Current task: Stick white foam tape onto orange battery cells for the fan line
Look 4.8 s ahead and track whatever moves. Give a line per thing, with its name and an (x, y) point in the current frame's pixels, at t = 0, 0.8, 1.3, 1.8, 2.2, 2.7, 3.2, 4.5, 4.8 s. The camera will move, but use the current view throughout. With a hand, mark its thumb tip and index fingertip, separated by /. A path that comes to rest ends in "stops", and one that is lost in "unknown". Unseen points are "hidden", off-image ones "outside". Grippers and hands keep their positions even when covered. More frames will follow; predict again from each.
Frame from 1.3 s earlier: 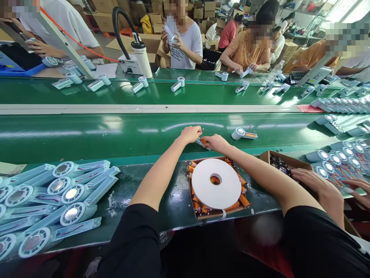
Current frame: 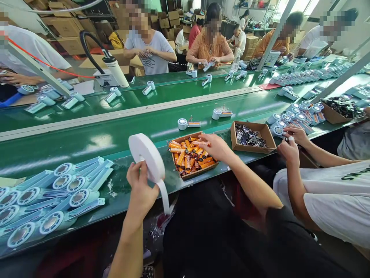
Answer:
white foam tape roll: hidden (168, 168) (175, 170) (176, 165) (190, 170) (189, 160) stops
light blue fan housing: hidden hidden hidden hidden hidden (90, 184) (141, 145) (180, 119) (186, 121)
orange battery cell: hidden (217, 139) (209, 155) (206, 160) (236, 135) (242, 160) (242, 146) (183, 119) (192, 121)
right hand: (196, 150)/(194, 149) (220, 132)/(213, 132) (206, 163)/(203, 150) (201, 163)/(200, 161) (242, 132)/(242, 128) (249, 161)/(252, 151) (247, 150)/(258, 139) (191, 122)/(189, 121) (221, 153)/(218, 153)

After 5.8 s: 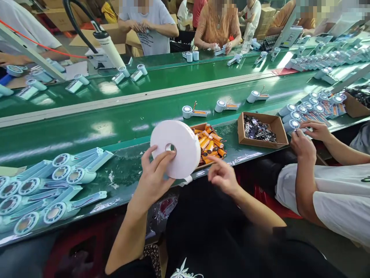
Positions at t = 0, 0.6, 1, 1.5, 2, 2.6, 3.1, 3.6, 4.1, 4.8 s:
white foam tape roll: (175, 149) (163, 156) (172, 158) (172, 158) (176, 164) (138, 149) stops
light blue fan housing: hidden hidden hidden hidden hidden (85, 169) (149, 114) (182, 117) (179, 117) (184, 113)
orange battery cell: hidden (207, 145) (204, 139) (202, 157) (211, 148) (239, 145) (237, 122) (190, 111) (184, 117) (194, 116)
left hand: (174, 169)/(179, 152) (161, 178)/(163, 159) (165, 178)/(176, 160) (163, 177)/(178, 162) (192, 180)/(184, 167) (108, 163)/(106, 160) (151, 120)/(156, 120) (181, 115)/(181, 115) (182, 110)/(183, 111) (126, 167)/(137, 155)
right hand: (208, 177)/(204, 167) (212, 149)/(206, 145) (204, 141)/(202, 135) (199, 158)/(197, 149) (211, 146)/(210, 139) (233, 150)/(243, 142) (228, 122)/(240, 112) (187, 112)/(186, 108) (185, 121)/(183, 119) (189, 118)/(188, 117)

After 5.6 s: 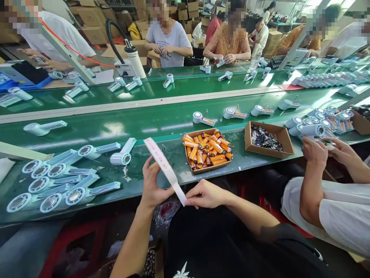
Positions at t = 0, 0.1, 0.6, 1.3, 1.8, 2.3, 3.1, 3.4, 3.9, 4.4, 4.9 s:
white foam tape roll: (161, 161) (151, 163) (170, 160) (181, 163) (190, 171) (166, 173) stops
light blue fan housing: (123, 154) (123, 154) (123, 154) (123, 154) (123, 154) (123, 153) (136, 146) (152, 136) (186, 124) (188, 124) (193, 118)
orange battery cell: hidden hidden (217, 143) (212, 163) (219, 155) (255, 154) (277, 178) (265, 179) (198, 111) (191, 123) (200, 119)
left hand: (176, 180)/(166, 164) (172, 178)/(160, 163) (175, 177)/(174, 164) (178, 179)/(185, 167) (210, 187)/(199, 173) (139, 155)/(134, 153) (133, 156)/(134, 152) (150, 140)/(149, 141) (186, 123)/(186, 124) (189, 118)/(190, 119) (161, 194)/(170, 174)
right hand: (183, 205)/(184, 209) (187, 213)/(187, 215) (215, 144)/(216, 136) (210, 170)/(210, 167) (222, 152)/(222, 150) (252, 157)/(260, 146) (277, 178)/(279, 173) (263, 179)/(265, 174) (195, 116)/(195, 109) (192, 129)/(191, 125) (202, 126)/(197, 121)

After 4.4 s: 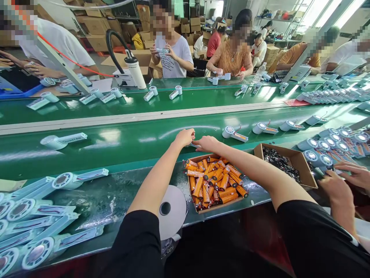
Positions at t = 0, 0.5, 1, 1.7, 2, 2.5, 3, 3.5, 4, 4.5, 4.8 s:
white foam tape roll: (166, 210) (165, 209) (148, 197) (165, 199) (171, 202) (167, 201) (176, 202) (166, 211) (159, 208) stops
light blue fan housing: (192, 144) (200, 144) (219, 144) stops
light blue fan housing: (75, 179) (75, 179) (75, 179) (75, 179) (75, 179) (75, 179) (75, 179) (75, 179) (82, 177) (181, 145) (183, 144)
orange battery cell: (195, 144) (209, 146) (229, 157) stops
orange battery cell: hidden hidden hidden (224, 196) (233, 242) (228, 234) (232, 209) (301, 161) (304, 204) (245, 142) (195, 135)
left hand: (193, 137)/(194, 137) (157, 242)/(170, 212) (161, 223)/(147, 208) (169, 224)/(165, 208) (168, 227)/(175, 214) (177, 228)/(181, 214) (184, 228)/(180, 208) (168, 246)/(173, 218) (88, 180)/(89, 168) (177, 146)/(179, 147) (180, 141)/(180, 141)
right hand: (196, 150)/(194, 144) (210, 153)/(204, 145) (181, 274)/(184, 276) (219, 170)/(205, 168) (212, 205)/(205, 190) (204, 208)/(202, 193) (225, 186)/(231, 175) (296, 154)/(296, 143) (295, 200)/(309, 188) (240, 142)/(239, 127) (191, 139)/(188, 130)

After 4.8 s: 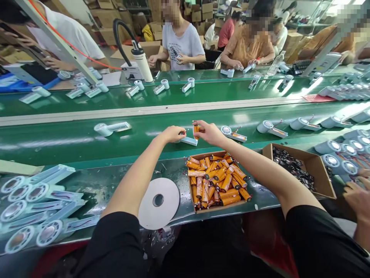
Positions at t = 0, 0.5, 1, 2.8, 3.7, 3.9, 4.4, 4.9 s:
white foam tape roll: (158, 202) (158, 202) (158, 202) (150, 191) (174, 205) (169, 207) (158, 208) (158, 208)
light blue fan housing: (185, 140) (185, 139) (184, 136) (216, 147) stops
light blue fan housing: (111, 128) (111, 128) (113, 127) (127, 180) (127, 180) (127, 180) (127, 180) (166, 138)
orange battery cell: (196, 130) (189, 139) hidden (225, 153) stops
orange battery cell: hidden hidden hidden (189, 184) (213, 274) (225, 275) (260, 249) (238, 158)
left hand: (183, 136)/(183, 137) (187, 132)/(188, 133) (121, 121)/(111, 118) (167, 218)/(150, 197) (170, 233)/(180, 220) (184, 239)/(181, 224) (137, 193)/(138, 183) (163, 146)/(167, 144)
right hand: (194, 135)/(191, 125) (189, 143)/(188, 140) (190, 140)/(193, 142) (196, 175)/(195, 170) (203, 224)/(203, 210) (206, 214)/(207, 193) (254, 197)/(269, 181) (226, 150)/(235, 136)

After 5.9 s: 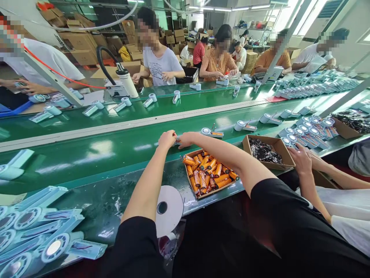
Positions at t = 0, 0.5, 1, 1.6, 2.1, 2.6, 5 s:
white foam tape roll: (162, 209) (160, 214) (165, 210) (173, 204) (172, 197) (173, 195) hidden
light blue fan housing: (175, 141) (191, 148) stops
orange battery cell: (179, 140) (197, 146) stops
orange battery cell: hidden hidden hidden (211, 180) (210, 179) (240, 168) (200, 135)
left hand: (176, 137)/(176, 137) (151, 239)/(161, 216) unknown
right hand: (180, 147)/(179, 143) (225, 188)/(221, 187) (199, 210)/(196, 203) (208, 190)/(202, 175) (208, 184)/(203, 170) (243, 169)/(254, 162) (223, 209)/(217, 209)

